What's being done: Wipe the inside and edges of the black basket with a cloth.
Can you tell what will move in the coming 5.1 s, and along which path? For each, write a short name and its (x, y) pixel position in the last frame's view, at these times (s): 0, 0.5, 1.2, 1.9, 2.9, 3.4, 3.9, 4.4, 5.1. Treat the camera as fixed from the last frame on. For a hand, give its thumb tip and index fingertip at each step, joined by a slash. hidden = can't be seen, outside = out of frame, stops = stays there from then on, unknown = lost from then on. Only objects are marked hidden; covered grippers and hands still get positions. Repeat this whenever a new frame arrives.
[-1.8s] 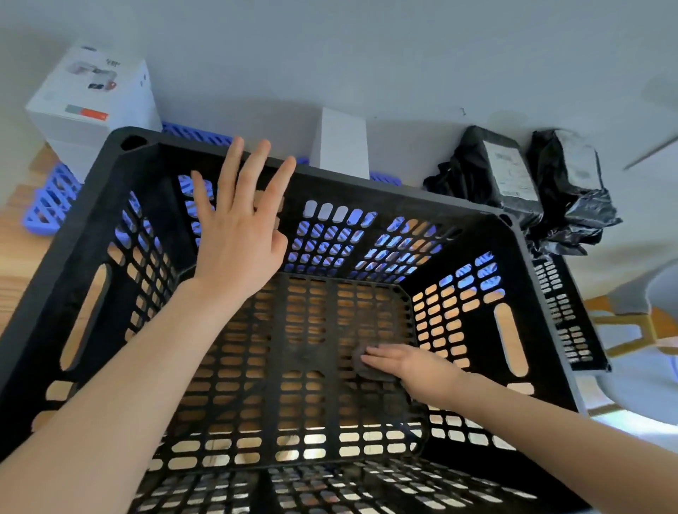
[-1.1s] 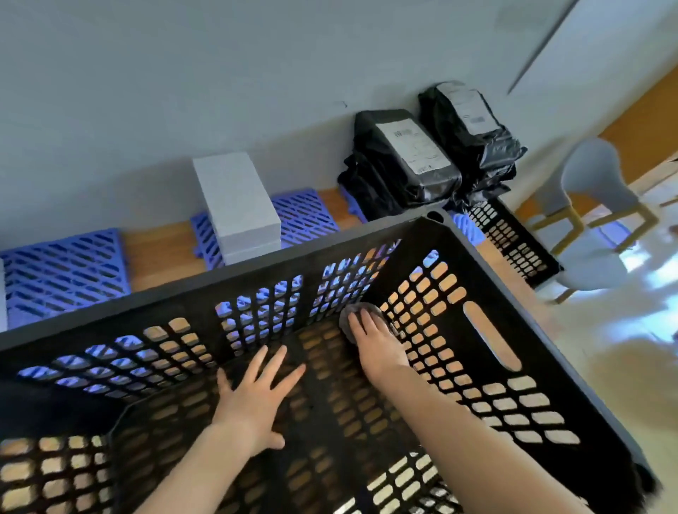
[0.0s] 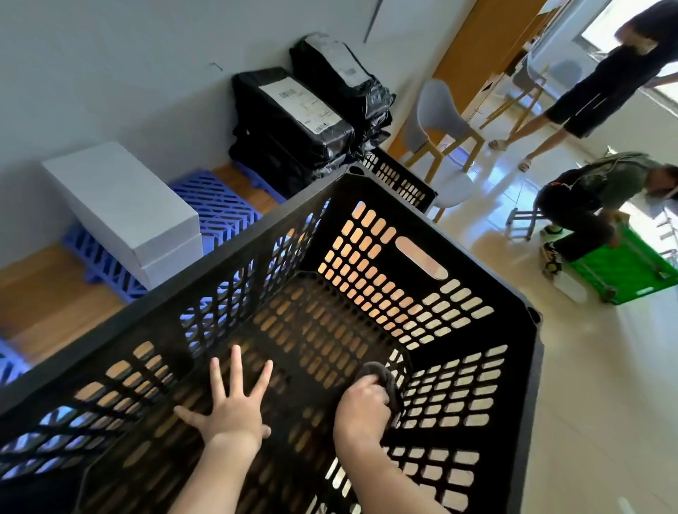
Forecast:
gray and green cloth: (378, 386) (383, 351) (335, 324) (297, 327) (231, 417) (289, 402) (358, 493) hidden hidden
left hand: (271, 426)/(272, 358) (269, 427)/(271, 358) (269, 426)/(270, 357) (265, 428)/(269, 362) (211, 404)/(206, 341) (294, 474)/(243, 377) outside unknown
right hand: (363, 405)/(368, 402) (371, 365)/(380, 330) (328, 343)/(328, 307) (288, 355)/(270, 322) (240, 419)/(203, 404) (276, 359)/(248, 338) (375, 453)/(301, 355) unknown

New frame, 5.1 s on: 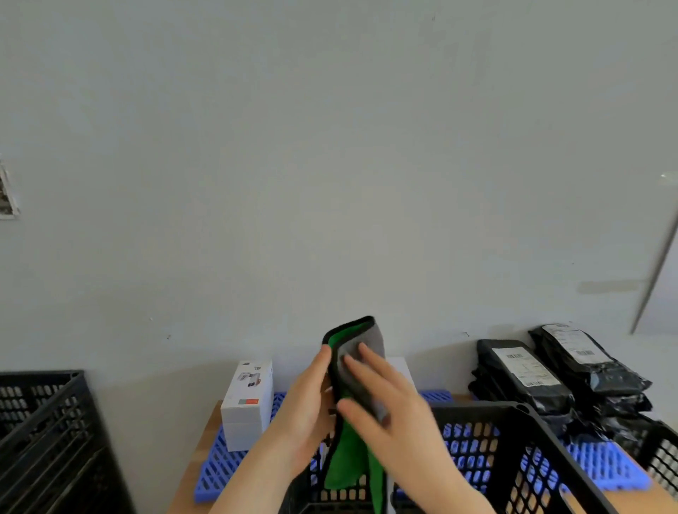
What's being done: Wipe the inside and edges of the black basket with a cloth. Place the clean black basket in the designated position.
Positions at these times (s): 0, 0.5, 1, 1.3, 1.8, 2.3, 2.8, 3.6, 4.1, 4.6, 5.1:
gray and green cloth: (355, 401) (352, 409) (365, 414) (343, 412) (226, 444) (135, 512) outside outside outside outside outside
left hand: (333, 348)/(364, 353) (334, 352)/(343, 340) (352, 408)/(325, 347) (323, 411)/(318, 371) (213, 406)/(208, 398) outside/(128, 469) outside outside outside outside outside
right hand: (338, 401)/(339, 353) (367, 403)/(358, 390) (375, 398)/(375, 363) (360, 405)/(372, 358) (243, 407)/(249, 391) (154, 500)/(196, 444) outside outside outside outside/(167, 500) outside/(229, 493)

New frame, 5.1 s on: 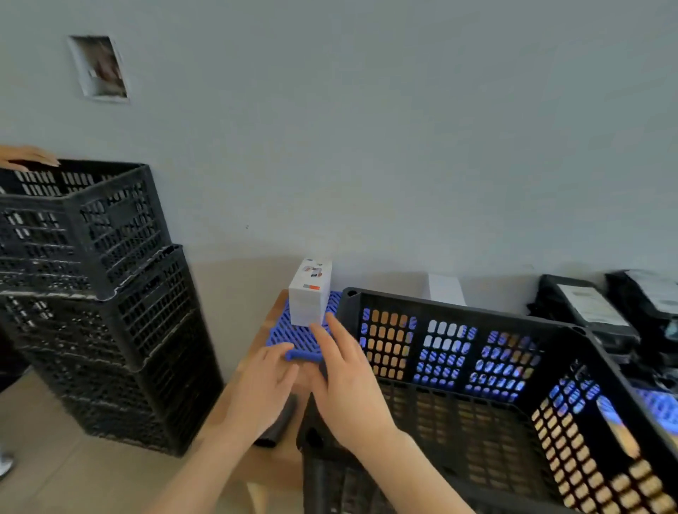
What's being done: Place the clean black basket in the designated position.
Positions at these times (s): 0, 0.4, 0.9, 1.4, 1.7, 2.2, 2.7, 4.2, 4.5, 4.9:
black plastic basket: (477, 419) (477, 419) (477, 419) (444, 411) (437, 421) (437, 440) (457, 471) outside outside outside
left hand: (291, 365)/(291, 345) (357, 320)/(350, 299) (428, 326)/(416, 307) (459, 442)/(423, 416) (487, 487)/(431, 490) outside outside outside outside outside
right hand: (306, 361)/(311, 317) (403, 331)/(399, 294) (480, 317)/(469, 291) (486, 327)/(461, 309) (503, 334)/(478, 315) (522, 363)/(500, 341) (605, 427)/(570, 380) outside outside outside

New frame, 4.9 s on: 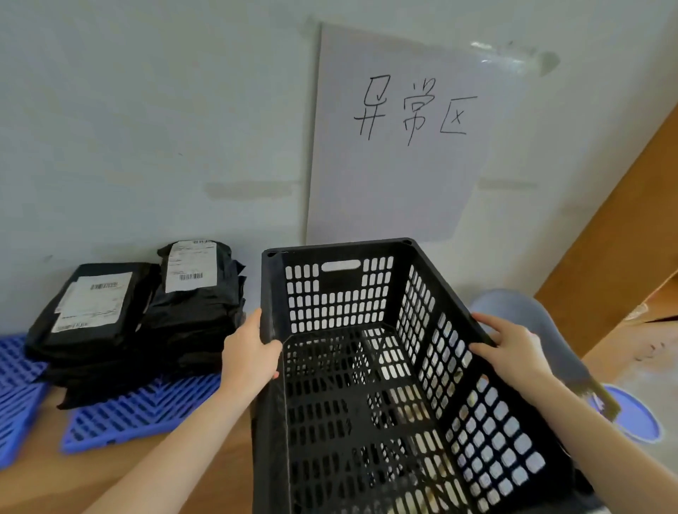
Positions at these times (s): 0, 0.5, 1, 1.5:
black plastic basket: (381, 387) (353, 346) (346, 348) (349, 353)
left hand: (276, 341)/(267, 304) (283, 326)/(264, 302) (284, 340)/(267, 316) (290, 344)/(270, 317)
right hand: (473, 344)/(470, 312) (420, 323)/(418, 303) (411, 337)/(413, 320) (409, 339)/(412, 325)

